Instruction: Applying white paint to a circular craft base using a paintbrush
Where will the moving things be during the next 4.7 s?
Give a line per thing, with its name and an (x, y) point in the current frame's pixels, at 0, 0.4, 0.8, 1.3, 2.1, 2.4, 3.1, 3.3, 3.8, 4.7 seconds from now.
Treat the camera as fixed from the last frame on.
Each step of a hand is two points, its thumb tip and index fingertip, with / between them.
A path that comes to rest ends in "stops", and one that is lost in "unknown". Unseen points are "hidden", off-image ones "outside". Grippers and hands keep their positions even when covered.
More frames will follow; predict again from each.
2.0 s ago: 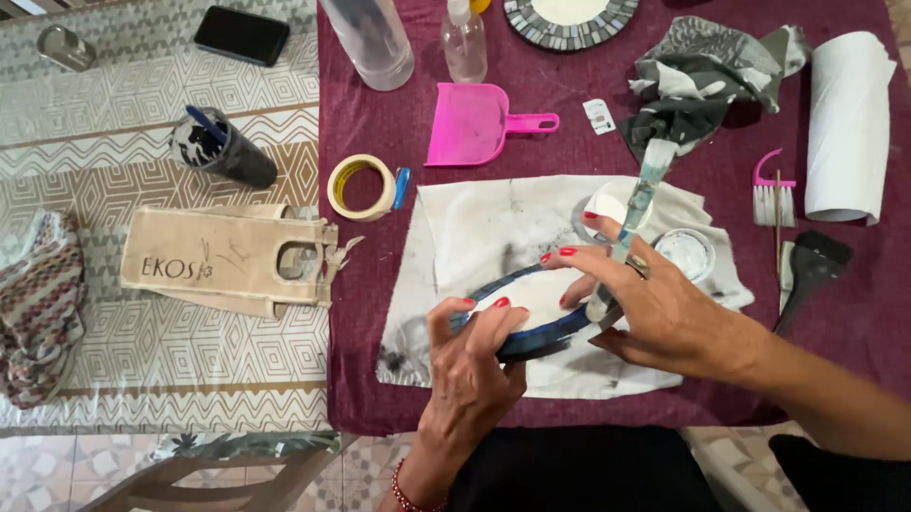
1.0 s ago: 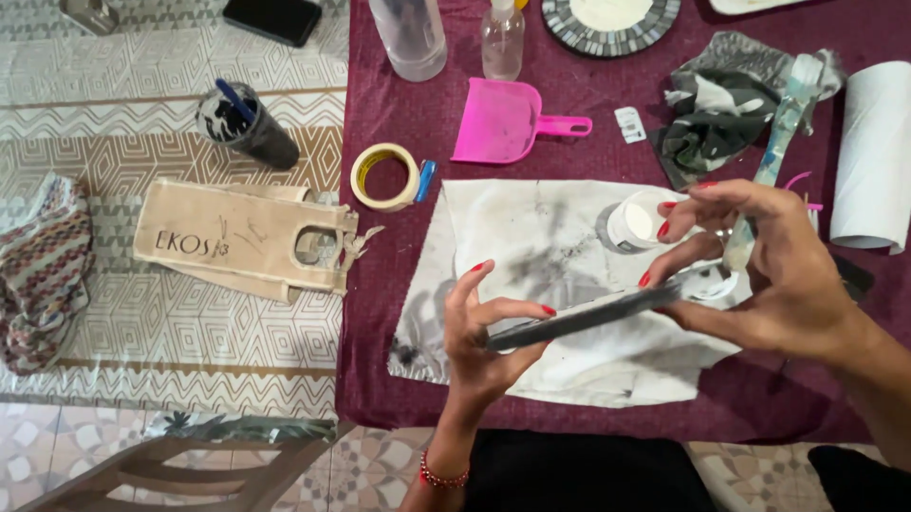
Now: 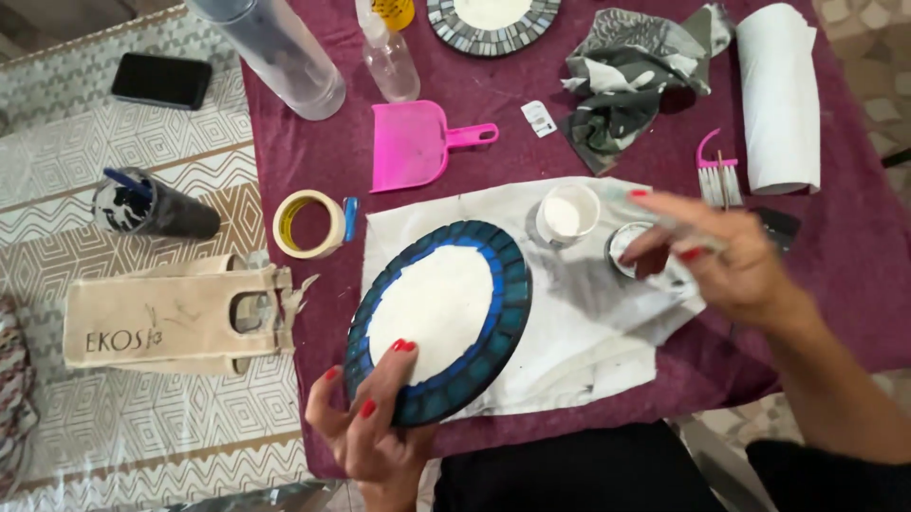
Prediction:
round craft base with blue mosaic rim: (438, 321) (475, 326) (472, 323) (467, 326) (463, 331) (464, 333) (465, 337) (466, 338) stops
paint-stained teal paintbrush: (666, 225) (587, 223) (626, 212) (678, 326) (632, 315) (656, 306) (642, 297) (646, 323) (663, 305) (663, 309)
left hand: (423, 403)/(388, 386) (424, 364)/(441, 360) (424, 365)/(389, 388) (412, 409)/(435, 370) (425, 391)/(427, 376) (419, 395)/(419, 391) (448, 398)/(391, 431) (438, 405)/(388, 433) (436, 419)/(399, 425) (429, 414)/(389, 440)
right hand: (670, 258)/(634, 212) (589, 232)/(581, 214) (649, 209)/(631, 205) (748, 356)/(712, 333) (683, 336)/(661, 320) (703, 316)/(681, 315) (700, 306)/(666, 300) (694, 335)/(664, 324) (713, 320)/(685, 307) (721, 317)/(682, 306)

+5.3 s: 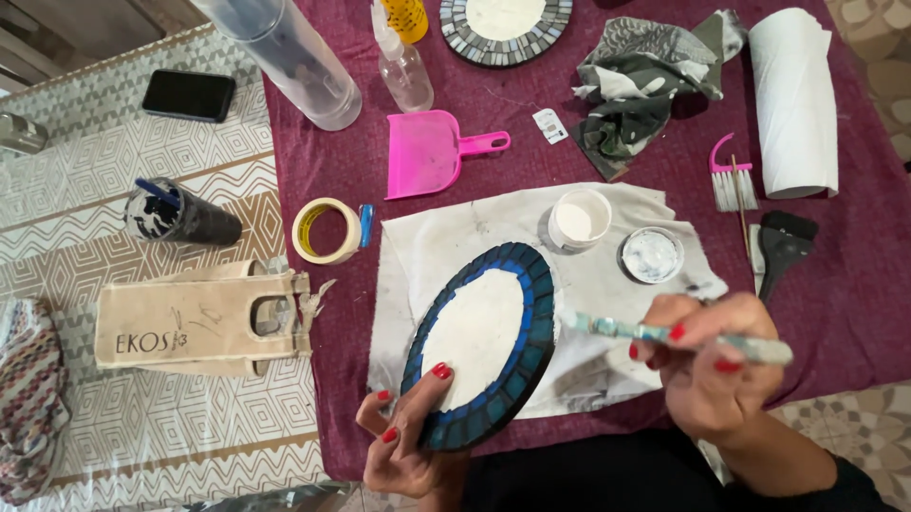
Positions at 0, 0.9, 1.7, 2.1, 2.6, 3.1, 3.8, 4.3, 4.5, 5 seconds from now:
round craft base with blue mosaic rim: (477, 343) (476, 341) (476, 336) (473, 333) (455, 336) (455, 340) (456, 333) stops
paint-stained teal paintbrush: (672, 336) (667, 360) (665, 339) (642, 310) (621, 236) (596, 218) (647, 223) (642, 352) (629, 351) (556, 338)
left hand: (442, 412)/(404, 436) (446, 404)/(403, 430) (445, 395)/(413, 407) (448, 402)/(413, 424) (426, 396)/(400, 426) (424, 404)/(398, 431) (416, 393)/(401, 406) (445, 393)/(401, 432) (432, 391)/(406, 404) (447, 368)/(378, 412)
right hand: (714, 358)/(685, 337) (709, 404)/(670, 369) (724, 329)/(686, 340) (682, 296)/(663, 305) (631, 228)/(630, 231) (587, 213)/(598, 206) (675, 222)/(674, 222) (680, 375)/(683, 358) (667, 380)/(667, 362) (569, 363)/(563, 355)

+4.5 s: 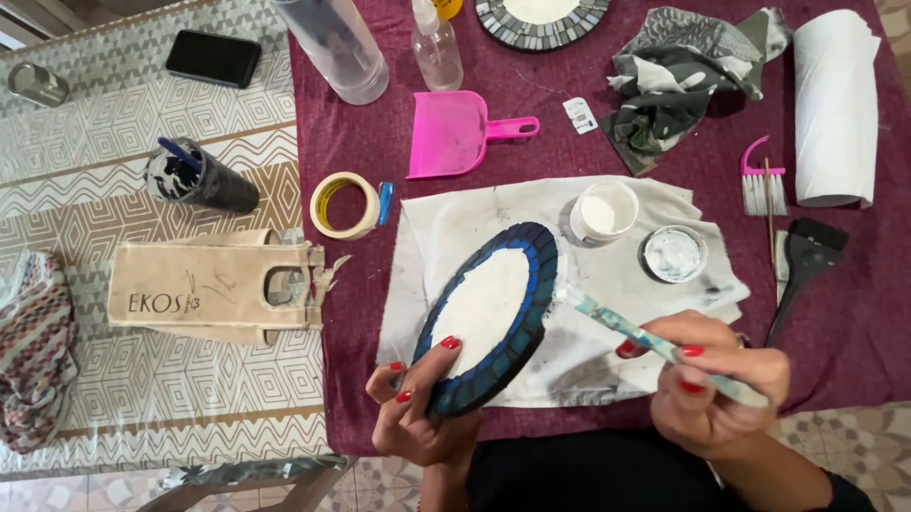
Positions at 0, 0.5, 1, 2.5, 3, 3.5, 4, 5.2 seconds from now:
paint-stained teal paintbrush: (658, 346) (577, 329) (673, 344) (670, 398) (696, 319) (681, 375) (707, 292) (663, 426)
left hand: (452, 372)/(425, 382) (466, 351)/(397, 388) (451, 372)/(411, 403) (469, 376)/(430, 412) (452, 388)/(455, 384) (467, 387)/(445, 393) (468, 391)/(443, 408) (470, 381)/(470, 374)
right hand: (697, 377)/(697, 360) (588, 356)/(583, 347) (708, 382)/(714, 360) (695, 436)/(703, 414) (726, 316)/(730, 321) (714, 405)/(719, 387) (745, 291)/(749, 292) (679, 469)/(681, 444)

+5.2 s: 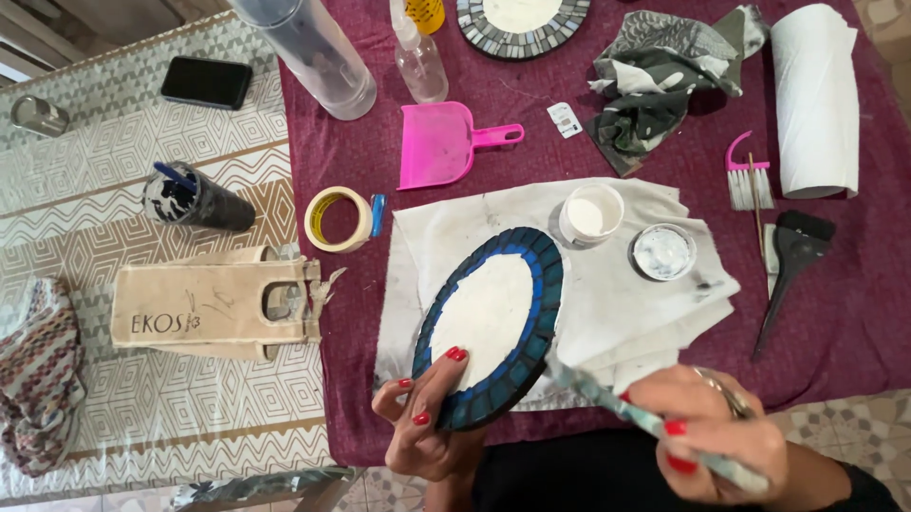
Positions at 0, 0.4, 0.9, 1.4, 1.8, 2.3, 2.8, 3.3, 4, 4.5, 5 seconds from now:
paint-stained teal paintbrush: (652, 422) (662, 393) (666, 398) (654, 396) (675, 340) (690, 381) (672, 378) (662, 372) (675, 333) (624, 375) (641, 389)
left hand: (462, 386)/(462, 379) (479, 399)/(443, 414) (479, 391)/(449, 396) (463, 373)/(465, 363) (453, 378)/(460, 370) (451, 378)/(452, 380) (463, 396)/(437, 408) (461, 378)/(457, 372) (443, 375)/(426, 409) (452, 364)/(431, 393) (451, 366)/(435, 389)
right hand: (670, 464)/(669, 440) (672, 434)/(672, 411) (699, 439)/(703, 409) (666, 433)/(671, 414) (699, 355)/(722, 348) (699, 421)/(699, 385) (710, 426)/(698, 397) (701, 425)/(683, 394) (710, 348)/(719, 347) (660, 414)/(661, 392) (660, 395)/(679, 400)

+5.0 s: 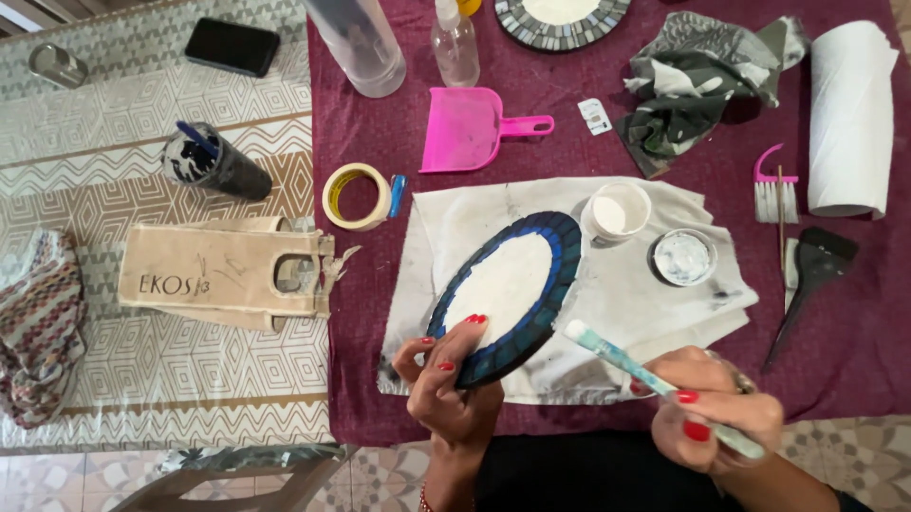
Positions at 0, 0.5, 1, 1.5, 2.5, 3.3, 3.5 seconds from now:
paint-stained teal paintbrush: (660, 387) (654, 381) (678, 363) (627, 393) (649, 400) (669, 395) (648, 383)
right hand: (680, 395)/(701, 400) (668, 407)/(670, 403) (695, 405)/(689, 368) (644, 414)/(645, 413) (663, 440)/(667, 421) (669, 437)/(683, 413) (656, 417)/(661, 426)

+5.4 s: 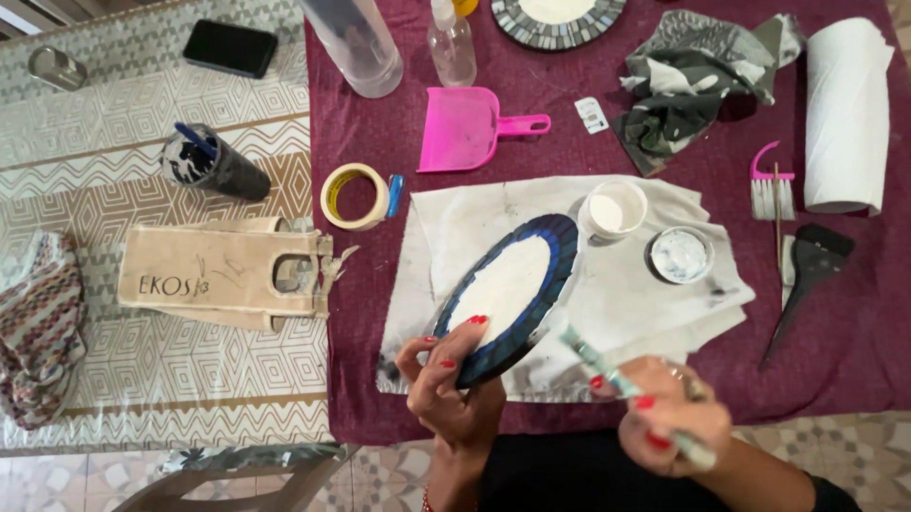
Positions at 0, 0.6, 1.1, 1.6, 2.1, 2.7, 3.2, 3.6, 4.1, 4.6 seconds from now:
round craft base with blue mosaic rim: (505, 299) (503, 303) (492, 313) (505, 331) (506, 320) (508, 296) stops
paint-stained teal paintbrush: (633, 393) (598, 434) (674, 250) (628, 228) (685, 222) (637, 379) (642, 383) (636, 376) (661, 367) (666, 358)
left hand: (472, 346)/(452, 375) (467, 345)/(456, 366) (467, 351)/(452, 367) (476, 358)/(481, 376) (481, 352)/(487, 356) (487, 329)/(488, 342) (484, 333)/(480, 350) (487, 332)/(481, 347) (481, 330)/(477, 346) (485, 332)/(474, 349)
right hand: (636, 431)/(635, 414) (605, 474)/(621, 455) (687, 264)/(682, 254) (628, 227)/(632, 218) (719, 212)/(718, 223) (652, 410)/(677, 402) (665, 416)/(672, 396) (662, 413)/(682, 395) (688, 399)/(701, 384) (688, 394)/(700, 375)

